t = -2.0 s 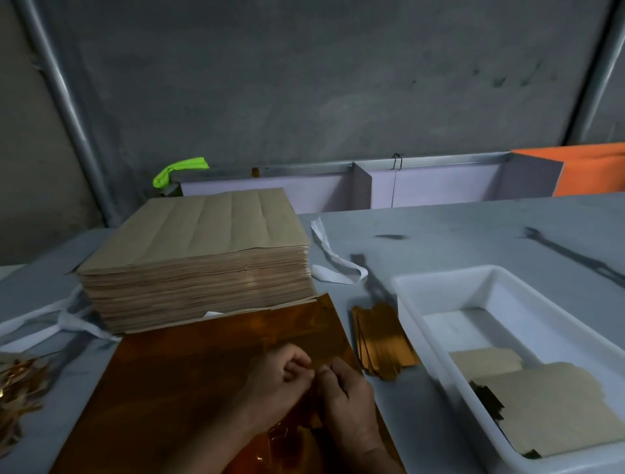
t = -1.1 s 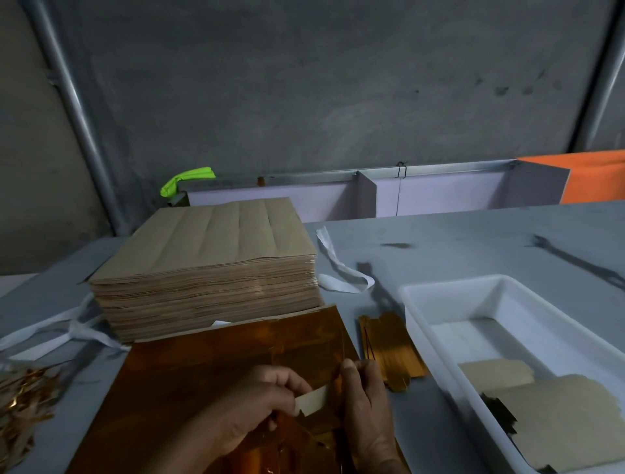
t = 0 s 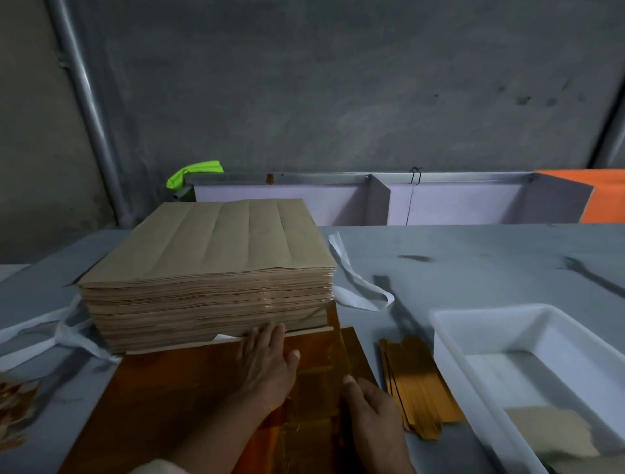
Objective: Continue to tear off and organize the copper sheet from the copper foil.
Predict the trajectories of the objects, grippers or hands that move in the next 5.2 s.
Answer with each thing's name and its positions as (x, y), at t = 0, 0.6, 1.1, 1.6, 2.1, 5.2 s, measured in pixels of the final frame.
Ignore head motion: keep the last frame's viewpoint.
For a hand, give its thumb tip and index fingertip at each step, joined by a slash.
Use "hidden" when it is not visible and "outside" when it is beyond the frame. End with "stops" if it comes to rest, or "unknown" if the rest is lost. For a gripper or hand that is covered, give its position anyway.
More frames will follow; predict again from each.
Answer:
notched copper foil waste strip: (342, 376) (390, 398) (384, 362) (357, 371) (346, 382) (320, 438)
left hand: (296, 344)/(280, 316) (297, 351)/(280, 327) (296, 346)/(279, 323) outside (383, 469)/(387, 468) unknown
right hand: (344, 375)/(340, 410) (395, 379)/(381, 390) (386, 339)/(368, 365) (361, 312)/(337, 334) (344, 320)/(320, 341) (364, 387)/(343, 405)

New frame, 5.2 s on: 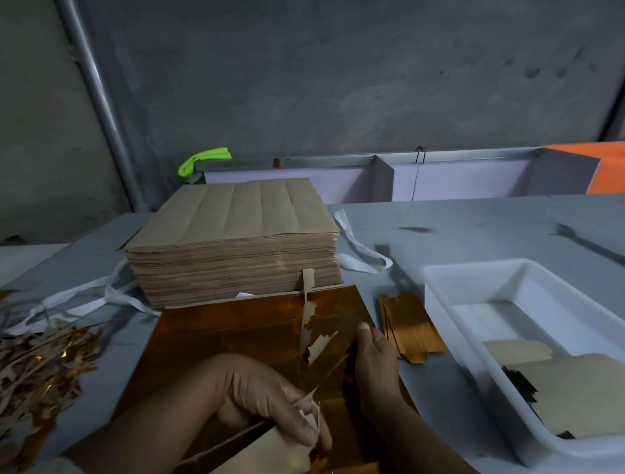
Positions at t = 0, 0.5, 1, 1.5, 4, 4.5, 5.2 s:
notched copper foil waste strip: (327, 362) (336, 359) (349, 327) (350, 375) (312, 347) (287, 360) (248, 330)
right hand: (362, 323)/(345, 337) (375, 316)/(356, 324) (377, 276)/(362, 285) (354, 296)/(344, 313) (269, 383)/(264, 386) outside (286, 363)/(286, 348)

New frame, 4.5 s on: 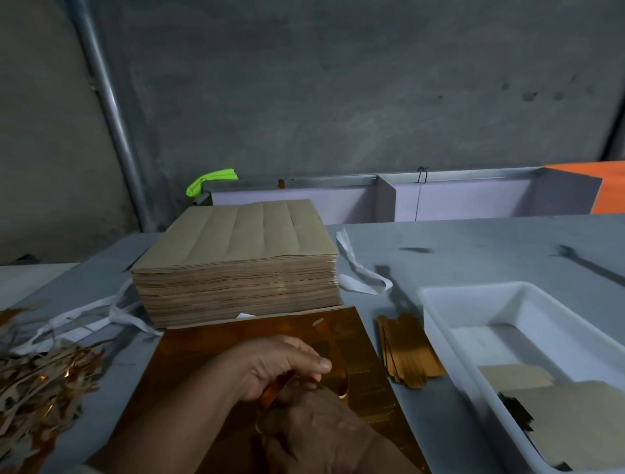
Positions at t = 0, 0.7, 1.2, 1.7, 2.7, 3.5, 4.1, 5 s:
notched copper foil waste strip: (283, 383) (247, 352) (142, 348) (42, 325) hidden hidden hidden hidden
left hand: (331, 376)/(326, 368) (235, 359)/(233, 343) (134, 351)/(129, 347) outside (124, 348)/(112, 315) (261, 355)/(238, 332) (246, 364)/(225, 337) (159, 376)/(173, 352)
right hand: outside (283, 386)/(284, 371) (277, 397)/(276, 381) (279, 396)/(275, 382) (281, 394)/(280, 384) stops

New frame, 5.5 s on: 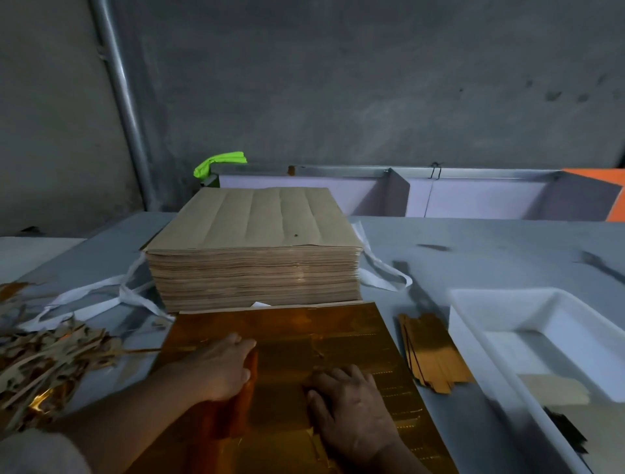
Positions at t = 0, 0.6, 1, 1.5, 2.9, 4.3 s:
large copper foil sheet: (281, 389) (281, 389) (281, 389) (281, 389) (281, 389) (277, 368)
left hand: (254, 370)/(259, 333) (273, 329)/(242, 309) (279, 334)/(242, 307) stops
right hand: (308, 388)/(301, 377) (305, 388)/(302, 369) (309, 329)/(325, 320) (304, 322)/(316, 323) (299, 313)/(311, 307) (309, 301)/(309, 306)

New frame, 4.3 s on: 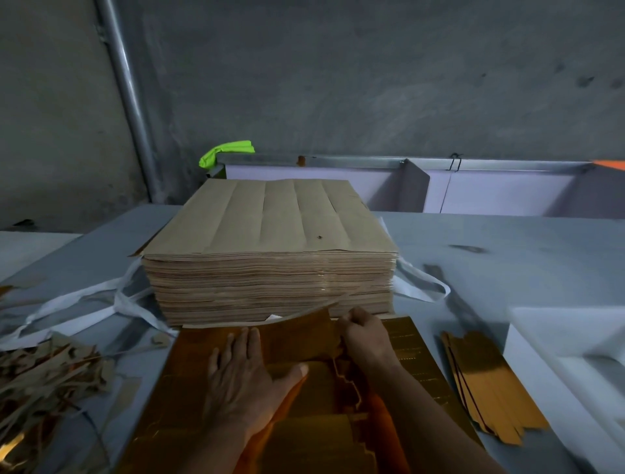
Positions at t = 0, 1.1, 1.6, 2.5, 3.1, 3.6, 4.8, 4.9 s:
die-cut copper box blank: (298, 337) (312, 340) (307, 353) (352, 371) (322, 384) (330, 382) (352, 348) (361, 348)
left hand: (305, 362)/(251, 320) (304, 360)/(252, 321) (285, 363)/(250, 306) (276, 344)/(250, 312) (292, 337)/(295, 358) (300, 386)/(299, 388) (329, 358)/(324, 356) (335, 359)/(330, 357)
right hand: (336, 317)/(337, 323) (352, 324)/(355, 318) (342, 328)/(344, 323) (368, 347)/(356, 335) (364, 349)/(359, 342) (378, 338)/(367, 341) (392, 364)/(383, 363) (393, 368)/(384, 368)

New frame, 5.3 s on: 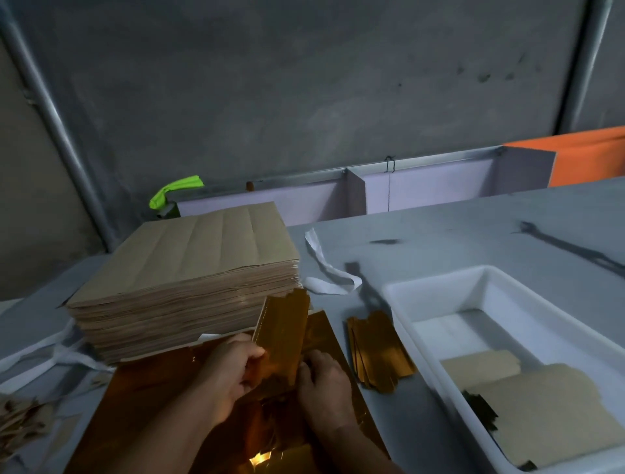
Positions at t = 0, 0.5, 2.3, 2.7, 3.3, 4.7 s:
die-cut copper box blank: (280, 340) (291, 351) (331, 300) (376, 343) (373, 350) (373, 350)
left hand: (263, 351)/(263, 342) (264, 351)/(264, 340) (311, 308)/(314, 311) (357, 335)/(357, 342) (306, 315)/(309, 307) (194, 379)/(193, 361)
right hand: (300, 359)/(294, 364) (315, 338)/(307, 360) (295, 365)/(292, 377) unknown

